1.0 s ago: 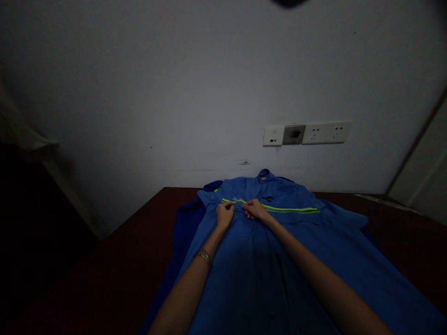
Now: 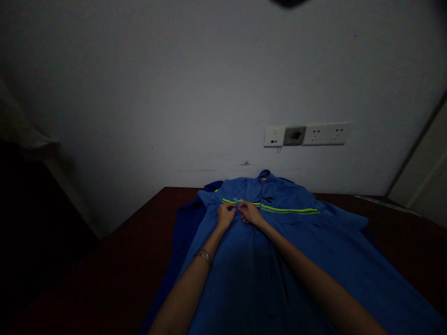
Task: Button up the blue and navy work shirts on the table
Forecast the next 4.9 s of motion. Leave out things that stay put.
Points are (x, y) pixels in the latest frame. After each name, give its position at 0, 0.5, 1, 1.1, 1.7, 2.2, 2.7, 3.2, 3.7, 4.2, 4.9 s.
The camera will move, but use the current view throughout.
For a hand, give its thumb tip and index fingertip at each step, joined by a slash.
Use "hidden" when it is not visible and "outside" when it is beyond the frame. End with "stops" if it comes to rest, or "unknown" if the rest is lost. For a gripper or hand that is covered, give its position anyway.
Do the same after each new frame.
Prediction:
left hand: (234, 208)/(236, 205) (230, 205)/(233, 202) (228, 205)/(231, 202) (228, 206)/(232, 204) (302, 222)/(304, 221) (301, 227)/(305, 224) (295, 222)/(298, 223) (289, 214)/(295, 211) (287, 206)/(289, 204) (288, 206)/(290, 205) (293, 208)/(294, 209)
right hand: (240, 209)/(237, 208) (269, 195)/(264, 193) (304, 208)/(298, 206) (307, 210)/(300, 208) (312, 209)/(304, 207) (313, 209)/(307, 206) (313, 210)/(307, 208) (314, 208)/(308, 206) (310, 211)/(307, 211) (304, 222)/(302, 220) (302, 216)/(303, 218)

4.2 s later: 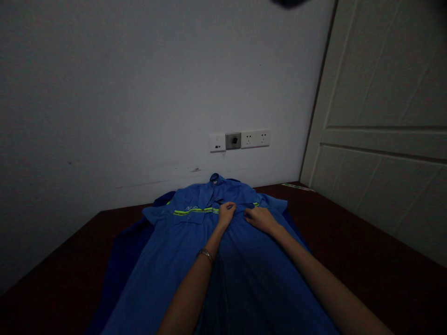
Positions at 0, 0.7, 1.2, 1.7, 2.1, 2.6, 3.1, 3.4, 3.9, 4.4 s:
left hand: (235, 205)/(237, 204) (239, 207)/(240, 207) (239, 208)/(241, 208) (238, 205)/(241, 211) (240, 207)/(241, 212) (239, 209)/(243, 210) (240, 211)/(243, 210) (240, 212)/(243, 211) (241, 212)/(245, 211) (240, 210)/(241, 212)

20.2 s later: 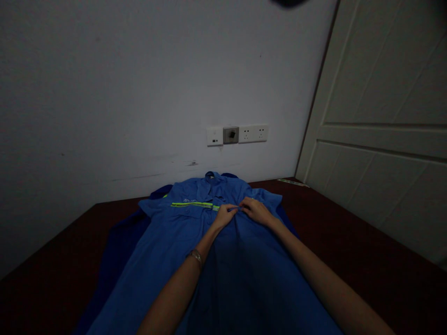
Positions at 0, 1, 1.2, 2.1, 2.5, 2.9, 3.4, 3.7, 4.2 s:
light blue work shirt with neon stripe: (213, 246) (213, 246) (213, 246) (213, 246) (213, 248) (211, 249) (210, 253) (211, 255) (213, 252)
left hand: (237, 209)/(241, 208) (237, 209)/(239, 209) (236, 208)/(239, 209) (240, 209)/(239, 207) (230, 208)/(235, 203) (199, 220)/(208, 221) (207, 226)/(210, 222) (208, 227)/(212, 223) (210, 227)/(211, 224)
right hand: (243, 209)/(240, 208) (242, 210)/(241, 210) (242, 209)/(240, 210) (243, 207)/(239, 207) (243, 209)/(239, 209) (243, 205)/(239, 202) (225, 217)/(223, 215) (210, 233)/(216, 230) (220, 230)/(222, 226)

